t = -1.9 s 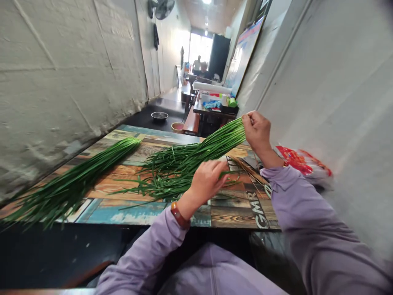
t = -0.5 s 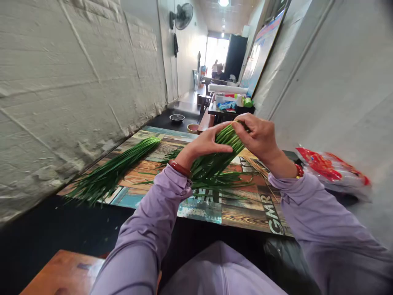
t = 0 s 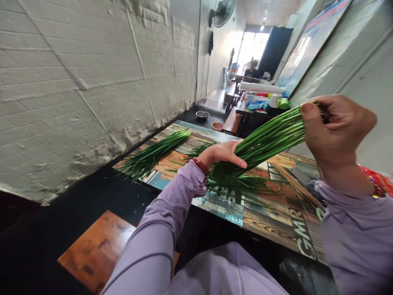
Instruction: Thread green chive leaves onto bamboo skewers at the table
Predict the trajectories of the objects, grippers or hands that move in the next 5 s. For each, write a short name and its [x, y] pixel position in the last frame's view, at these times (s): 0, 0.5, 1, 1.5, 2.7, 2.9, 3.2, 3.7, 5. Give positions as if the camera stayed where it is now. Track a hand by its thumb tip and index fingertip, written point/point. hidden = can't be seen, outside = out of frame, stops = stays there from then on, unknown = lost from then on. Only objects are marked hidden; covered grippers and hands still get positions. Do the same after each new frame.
bunch of green chives: [261, 145] [219, 159] [203, 169] [194, 165] [163, 148] [161, 149] [151, 151] [155, 148] [155, 148]
left hand: [245, 171]/[256, 155] [201, 174]/[222, 167] [199, 191]/[208, 178] [195, 186]/[195, 187] [165, 144]/[160, 133] [173, 149]/[167, 135] [173, 146]/[170, 137] [178, 144]/[173, 132] [243, 183]/[245, 161]
right hand: [304, 106]/[297, 108] [244, 111]/[240, 118] [217, 130]/[217, 135] [210, 135]/[211, 140] [198, 144]/[196, 147] [200, 142]/[200, 145] [201, 140]/[202, 143] [212, 153]/[210, 148] [282, 164]/[276, 160]

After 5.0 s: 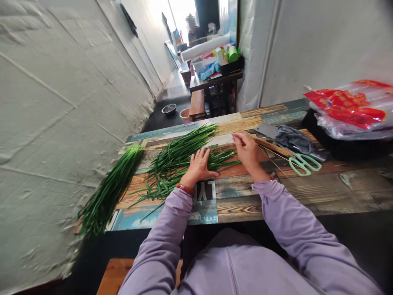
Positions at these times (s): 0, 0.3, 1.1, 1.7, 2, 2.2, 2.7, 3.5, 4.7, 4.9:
bamboo skewer: [264, 153] [273, 150] [258, 146] [241, 159] [227, 155] [225, 154] [222, 152] [217, 147] [221, 153] [224, 155]
single chive stalk: hidden hidden hidden hidden hidden hidden hidden hidden [200, 144] [208, 142]
left hand: [215, 173]/[208, 149] [210, 163]/[204, 151] [214, 155]/[214, 151] [213, 157]/[214, 160] [206, 154]/[209, 156] [203, 153]/[205, 155] [200, 150]/[202, 152] [197, 149]/[200, 152] [203, 140]/[203, 138] [207, 144]/[210, 141]
right hand: [236, 138]/[231, 135] [250, 130]/[246, 127] [241, 142]/[239, 143] [225, 159]/[226, 156] [234, 155]/[236, 150] [236, 155]/[238, 149] [244, 153]/[243, 141] [240, 144]/[238, 136] [217, 151]/[215, 150] [217, 151]/[216, 151]

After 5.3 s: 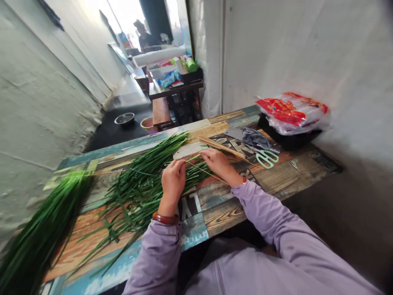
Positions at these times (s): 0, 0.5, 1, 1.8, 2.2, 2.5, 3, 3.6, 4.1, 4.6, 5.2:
grey cloth: [255, 138] [254, 141] [237, 115] [146, 140] [126, 157] stops
bamboo skewer: [209, 173] [213, 183] [214, 182] [204, 178] [199, 176] [206, 177] [213, 176] [212, 176] [215, 180] [214, 194] [215, 192]
single chive stalk: [184, 161] [179, 166] [179, 165] [175, 166] [173, 166] [172, 167] [184, 168] [177, 165] [181, 166] [183, 166] [186, 167]
left hand: [185, 164]/[189, 163] [183, 168]/[187, 166] [179, 167]/[183, 163] [176, 170]/[180, 170] [176, 171]/[181, 170] [174, 168]/[178, 168] [184, 169]/[188, 168] [177, 167]/[180, 167] [181, 168]/[182, 169] [184, 167]/[187, 167] [185, 168]/[188, 171]
right hand: [205, 154]/[201, 154] [251, 142]/[256, 132] [226, 108]/[225, 111] [118, 133]/[126, 137] [142, 153]/[144, 149] [198, 149]/[197, 147] [194, 164]/[192, 164] [204, 156]/[201, 156] [198, 165]/[198, 168] [196, 173]/[187, 168] [192, 173]/[188, 169]

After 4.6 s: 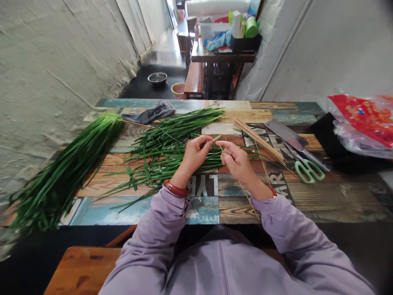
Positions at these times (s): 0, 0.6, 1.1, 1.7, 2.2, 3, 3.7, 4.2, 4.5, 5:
single chive stalk: [212, 141] [214, 143] [214, 142] [215, 143] [214, 144] [217, 147] [216, 145] [219, 146] [213, 146] [213, 147]
left hand: [213, 143]/[215, 144] [213, 144]/[215, 148] [213, 144]/[216, 147] [214, 144]/[216, 147] [215, 145]/[215, 149] [217, 148]/[217, 153] [214, 146]/[217, 149] [217, 147]/[218, 149] [209, 138]/[211, 136] [206, 125]/[206, 123]
right hand: [226, 154]/[217, 144] [220, 152]/[215, 146] [221, 152]/[214, 146] [221, 152]/[214, 146] [220, 152]/[216, 152] [220, 151]/[218, 154] [219, 149]/[219, 155] [220, 148]/[219, 152] [221, 146]/[219, 143] [220, 147]/[218, 145]

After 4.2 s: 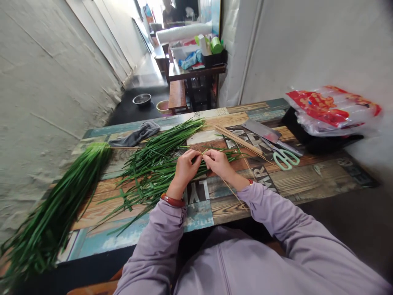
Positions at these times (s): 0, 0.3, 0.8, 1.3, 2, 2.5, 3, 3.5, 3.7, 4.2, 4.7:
single chive stalk: hidden hidden [186, 132] [191, 146] [200, 150] [201, 150] [200, 150] [201, 150] [201, 151] [205, 153] [205, 153]
left hand: [201, 156]/[202, 157] [193, 149]/[194, 147] [190, 137]/[190, 135] [189, 146]/[192, 147] [198, 152]/[202, 151] [199, 151]/[203, 153] [199, 151]/[202, 153] [200, 152]/[202, 152] [200, 152]/[203, 153] [203, 155]/[206, 156] [204, 156]/[207, 157]
right hand: [203, 156]/[203, 160] [204, 154]/[203, 151] [203, 155]/[202, 153] [204, 155]/[203, 154] [206, 154]/[202, 153] [205, 156]/[201, 154] [205, 157]/[200, 154] [205, 156]/[201, 154] [205, 156]/[203, 148] [206, 155]/[205, 148] [206, 153]/[206, 150]

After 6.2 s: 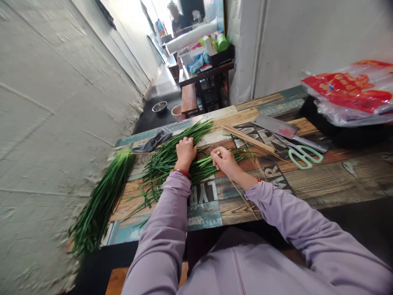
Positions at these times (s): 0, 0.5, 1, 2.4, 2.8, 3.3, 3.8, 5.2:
single chive stalk: hidden [198, 150] [201, 148] [209, 155] [207, 155] [206, 154] [207, 155] [210, 158]
left hand: [196, 146]/[195, 141] [194, 153]/[196, 152] [199, 150]/[200, 151] [206, 157]/[210, 158] [204, 156]/[207, 158] [204, 156]/[207, 158] [204, 156]/[208, 157] [210, 160]/[214, 159]

